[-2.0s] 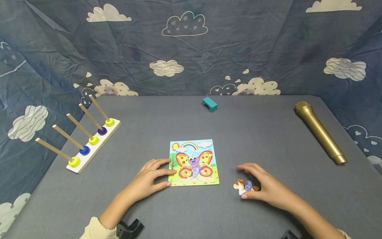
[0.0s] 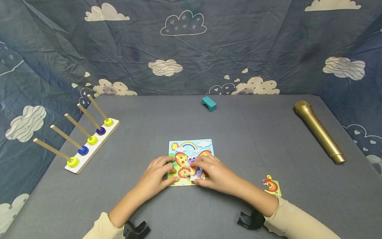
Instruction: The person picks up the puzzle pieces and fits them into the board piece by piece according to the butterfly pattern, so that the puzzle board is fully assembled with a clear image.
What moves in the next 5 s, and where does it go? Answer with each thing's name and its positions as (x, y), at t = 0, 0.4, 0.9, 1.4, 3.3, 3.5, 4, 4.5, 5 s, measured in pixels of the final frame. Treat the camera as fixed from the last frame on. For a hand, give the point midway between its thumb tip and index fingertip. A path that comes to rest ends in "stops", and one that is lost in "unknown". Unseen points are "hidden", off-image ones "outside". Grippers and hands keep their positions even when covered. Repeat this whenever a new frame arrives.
red and yellow wing puzzle piece: (272, 187) (272, 187) (272, 187) hidden (271, 184) (271, 183) (255, 177) (212, 173) (208, 174)
left hand: (183, 176) (188, 173) (189, 177) (189, 180) unknown
right hand: (198, 173) (193, 174) (193, 175) (215, 165) (271, 182) (270, 181) (255, 176) (216, 171) (208, 171)

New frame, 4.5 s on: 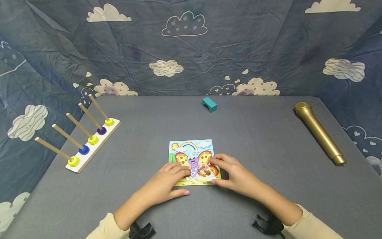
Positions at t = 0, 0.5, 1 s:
left hand: (196, 182) (204, 188) unknown
right hand: (216, 171) (208, 171) unknown

